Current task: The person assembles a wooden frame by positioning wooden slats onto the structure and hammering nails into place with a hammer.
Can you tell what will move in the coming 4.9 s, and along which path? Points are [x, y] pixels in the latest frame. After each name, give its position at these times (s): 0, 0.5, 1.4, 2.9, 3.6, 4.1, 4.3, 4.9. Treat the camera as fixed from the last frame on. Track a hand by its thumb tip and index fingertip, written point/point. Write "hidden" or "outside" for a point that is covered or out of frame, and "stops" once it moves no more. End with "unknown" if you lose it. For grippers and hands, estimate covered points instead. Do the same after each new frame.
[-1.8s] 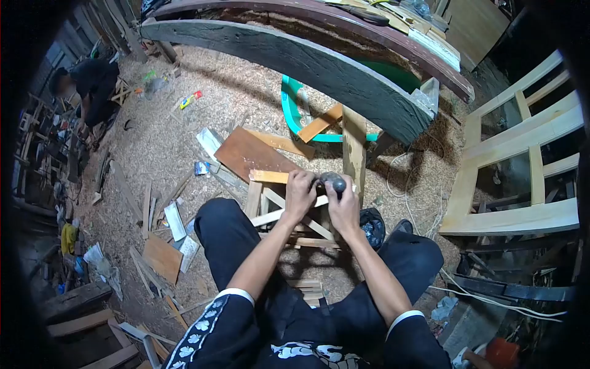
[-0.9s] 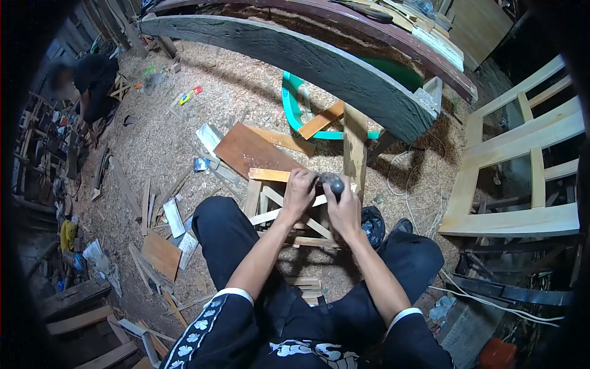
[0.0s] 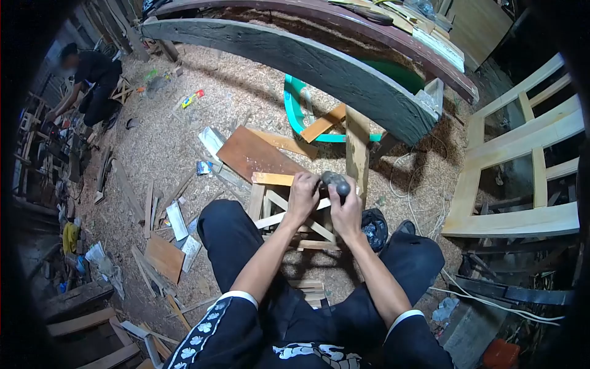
ball-peen hammer: [339, 187] [349, 185] [342, 186] [361, 193] [358, 194] [361, 190] [361, 185] [356, 194]
left hand: [318, 186]/[319, 180] [314, 188]/[312, 173] [311, 186]/[311, 174] [307, 187]/[306, 174] [307, 189]/[307, 176] stops
right hand: [330, 185]/[340, 175] [341, 181]/[348, 175] [332, 184]/[342, 175] [350, 201]/[340, 194] [344, 204]/[325, 215] [346, 200]/[327, 206] [346, 196]/[325, 200] [340, 204]/[321, 212]

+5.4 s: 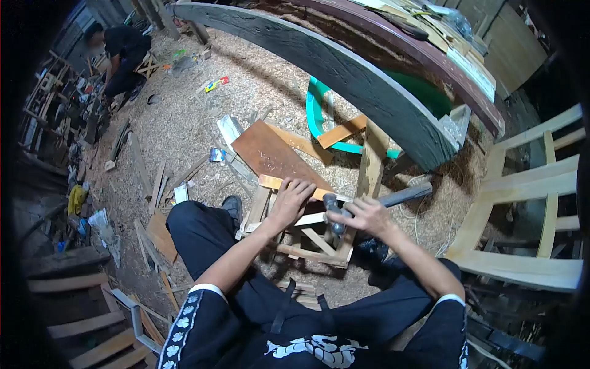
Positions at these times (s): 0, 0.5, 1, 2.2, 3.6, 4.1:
ball-peen hammer: [367, 207] [362, 218] [365, 215] [365, 211] [364, 217] [365, 210]
right hand: [347, 212]/[325, 212] [344, 224]/[322, 228] [354, 212]/[354, 188] [347, 210]/[360, 186] [354, 213]/[358, 189] [354, 209]/[362, 184]

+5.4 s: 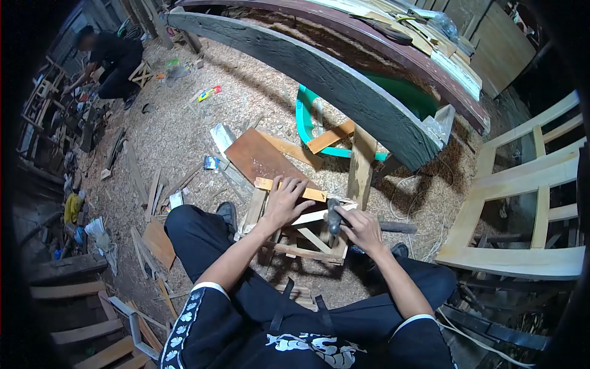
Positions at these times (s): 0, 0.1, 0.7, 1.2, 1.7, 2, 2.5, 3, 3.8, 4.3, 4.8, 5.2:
ball-peen hammer: [360, 223] [361, 224] [374, 226] [371, 235] [364, 249] [360, 256] [353, 251] [347, 260] [356, 241] [352, 237] [350, 237] [376, 229]
cross-braced wooden frame: [297, 220] [297, 221] [293, 221] [286, 223] [285, 239] [285, 235] [280, 237] [282, 237] [286, 238] stops
left hand: [312, 204]/[306, 180] [316, 210]/[309, 182] [309, 222]/[307, 208] [291, 227]/[298, 214] [298, 245]/[305, 225] [303, 217]/[305, 195] [298, 217]/[303, 202] unknown
right hand: [343, 225]/[339, 204] [342, 232]/[337, 209] [350, 224]/[357, 211] [347, 233]/[353, 218] [349, 246]/[353, 231] [342, 257]/[345, 244] [333, 260]/[330, 249] [327, 274]/[323, 262] [345, 235]/[349, 225] [340, 232]/[346, 231] [341, 234]/[347, 222] [361, 233]/[376, 217]

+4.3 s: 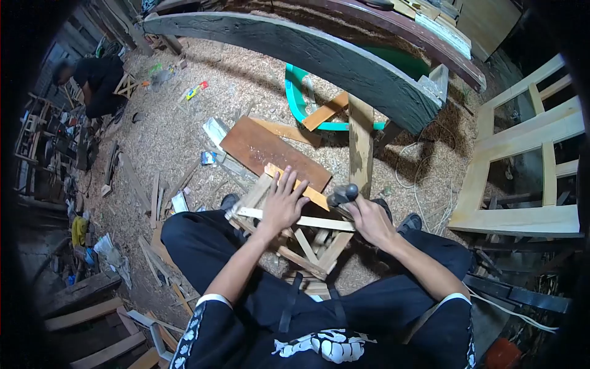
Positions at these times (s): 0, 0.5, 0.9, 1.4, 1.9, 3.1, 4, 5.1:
ball-peen hammer: [361, 208] [360, 208] [387, 194] [370, 188] [375, 195] [379, 217] [359, 239] [375, 211]
right hand: [348, 205]/[354, 203] [350, 206]/[354, 193] [371, 201]/[384, 182] [359, 200]/[369, 181] [368, 202]/[373, 188] [361, 206]/[363, 191] [343, 251]/[328, 244] [357, 215]/[349, 200]

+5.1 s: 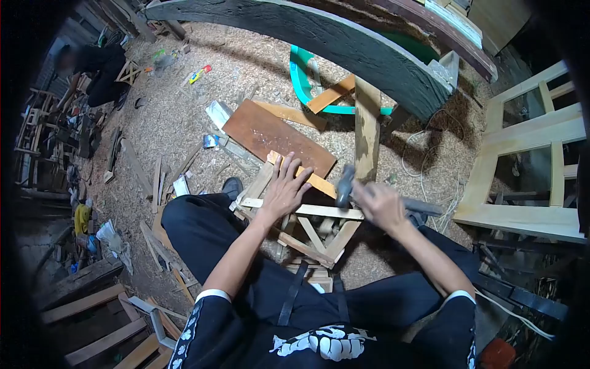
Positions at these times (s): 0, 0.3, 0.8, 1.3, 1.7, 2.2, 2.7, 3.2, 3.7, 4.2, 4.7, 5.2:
ball-peen hammer: [380, 198] [372, 218] [365, 230] [364, 228] [360, 216] [370, 201] [369, 208] [391, 207] [369, 205] [376, 188] [380, 192] [346, 163]
cross-braced wooden frame: [299, 210] [299, 208] [300, 207] [300, 209] [301, 208] [298, 208] [302, 209] [304, 209] [301, 209] [303, 205] [313, 181] [314, 178]
left hand: [311, 186]/[311, 170] [309, 182]/[311, 167] [309, 183]/[310, 168] [309, 184]/[311, 169] [312, 186]/[312, 169] [312, 184]/[313, 168] [311, 185]/[312, 169] [313, 185]/[315, 170] [314, 189]/[315, 169] [309, 186]/[319, 170] [309, 158]/[308, 144] [306, 179]/[302, 155]
right hand: [361, 201]/[353, 186] [353, 230]/[345, 215] [348, 240]/[334, 236] [346, 238]/[333, 232] [355, 220]/[352, 205] [361, 202]/[364, 187] [362, 209]/[364, 195] [377, 207]/[379, 190] [355, 200]/[362, 191] [364, 187]/[371, 174] [362, 183]/[368, 168] [344, 185]/[349, 158]

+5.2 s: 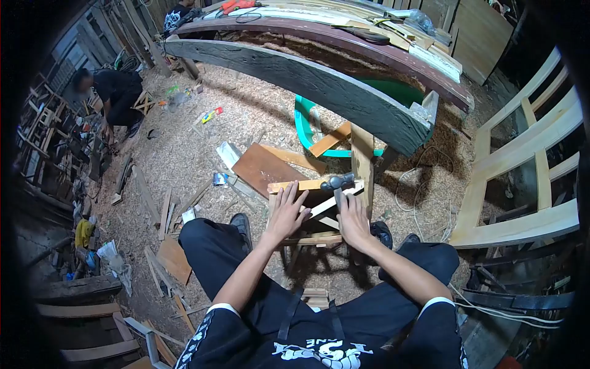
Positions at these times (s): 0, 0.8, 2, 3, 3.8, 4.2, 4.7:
cross-braced wooden frame: [315, 212] [316, 213] [322, 205] [314, 199] stops
thin loose wooden slat: [293, 258] [293, 258] [293, 258] [293, 258] [278, 285] [277, 261] [265, 255]
left hand: [309, 210]/[306, 190] [289, 219]/[282, 200] [301, 236]/[301, 203] [265, 250]/[251, 228] [260, 275]/[249, 260] stops
right hand: [342, 215]/[346, 192] [324, 233]/[322, 207] [323, 243]/[330, 230] [290, 253]/[275, 242] [281, 277]/[286, 259] [270, 273]/[278, 265] [264, 270]/[268, 262]

